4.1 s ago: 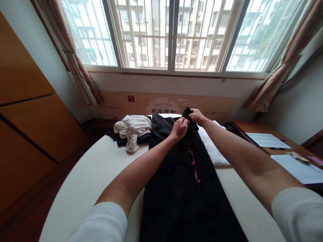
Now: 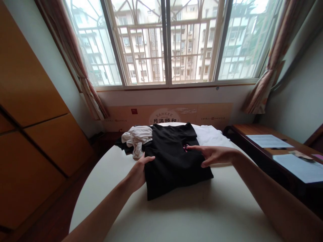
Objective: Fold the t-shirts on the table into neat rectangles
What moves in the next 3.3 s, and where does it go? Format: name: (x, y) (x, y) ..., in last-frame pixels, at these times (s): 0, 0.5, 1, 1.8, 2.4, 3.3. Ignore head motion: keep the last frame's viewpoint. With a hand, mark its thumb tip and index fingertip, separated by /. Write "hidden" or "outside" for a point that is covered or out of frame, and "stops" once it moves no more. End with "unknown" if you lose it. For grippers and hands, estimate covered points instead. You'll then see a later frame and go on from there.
black t-shirt with pink print: (176, 160) (177, 150) (176, 146) (183, 161) (182, 160) (184, 168)
left hand: (157, 156)/(158, 150) (156, 161)/(155, 144) (156, 158)/(147, 146) (160, 181)/(166, 162) (158, 155)/(160, 156) (163, 182)/(167, 175)
right hand: (205, 167)/(188, 148) (205, 148)/(195, 132) (205, 159)/(193, 138) (209, 161)/(196, 153) (198, 140)/(199, 139) (192, 158)/(198, 156)

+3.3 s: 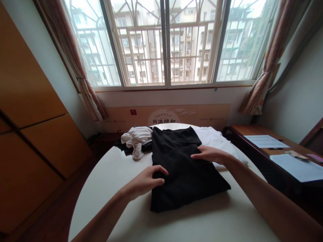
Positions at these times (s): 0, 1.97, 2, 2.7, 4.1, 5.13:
black t-shirt with pink print: (184, 168) (177, 151) (176, 150) (179, 151) (210, 149) (209, 142)
left hand: (163, 182)/(167, 176) (159, 165)/(156, 158) (159, 165)/(156, 158) (158, 162)/(158, 148) (207, 157)/(207, 150) (192, 147)/(191, 148)
right hand: (191, 159)/(197, 157) (178, 142)/(178, 137) (178, 142)/(178, 137) (188, 132)/(193, 128) (207, 128)/(212, 128) unknown

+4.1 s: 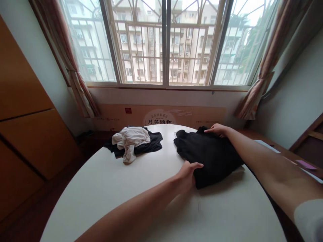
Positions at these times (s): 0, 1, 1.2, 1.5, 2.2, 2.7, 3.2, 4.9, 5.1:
black t-shirt with pink print: (208, 155) (209, 147) (207, 147) (208, 148) (207, 149) (209, 148) (207, 147) stops
white t-shirt: (131, 140) (131, 140) (131, 140) (131, 140) (131, 140) (131, 140) (130, 139) (161, 168) (172, 164)
left hand: (206, 164)/(206, 156) (190, 151)/(188, 152) (192, 157)/(191, 157) (193, 169)/(193, 169) (197, 174)/(195, 162) (189, 168)/(191, 161) (155, 140)/(154, 134) (145, 128)/(144, 134) (149, 128)/(148, 134)

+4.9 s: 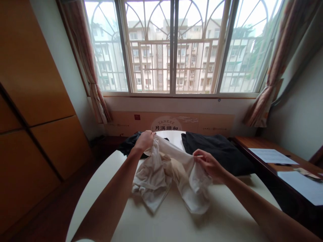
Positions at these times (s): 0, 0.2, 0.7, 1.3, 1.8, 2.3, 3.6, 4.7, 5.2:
white t-shirt: (169, 171) (180, 168) (184, 167) (179, 166) (177, 166) (176, 163) (187, 166) (190, 159) (193, 158)
left hand: (155, 133)/(154, 139) (159, 133)/(158, 139) (160, 156)/(158, 156) (146, 157)/(146, 153) (135, 140)/(133, 136) (138, 147)/(138, 149) (169, 170)/(166, 167) (136, 136)/(135, 136) (161, 166)/(158, 156)

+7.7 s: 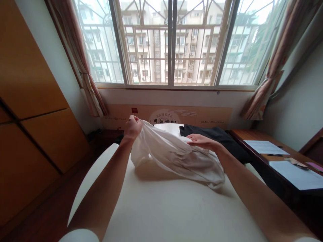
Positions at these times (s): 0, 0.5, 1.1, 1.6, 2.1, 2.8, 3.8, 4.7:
white t-shirt: (174, 156) (169, 155) (169, 151) (167, 151) (170, 185) (170, 182) (170, 178) (171, 182)
left hand: (139, 122)/(138, 121) (134, 128)/(131, 126) (202, 181)/(201, 178) (198, 181)/(199, 182) unknown
right hand: (187, 143)/(188, 142) (183, 149)/(187, 148) (188, 132)/(190, 135) (185, 133)/(189, 135) (192, 130)/(194, 133) (196, 157)/(199, 156) (191, 133)/(194, 135) (203, 138)/(205, 140)

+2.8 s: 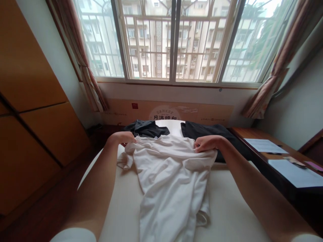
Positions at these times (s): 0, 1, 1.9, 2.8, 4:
left hand: (139, 144)/(135, 143) (138, 132)/(138, 131) (133, 144)/(131, 143) (135, 131)/(133, 130) (143, 133)/(143, 127)
right hand: (197, 154)/(200, 153) (193, 129)/(195, 132) (205, 135)/(207, 137) (209, 132)/(211, 133) (193, 135)/(195, 140)

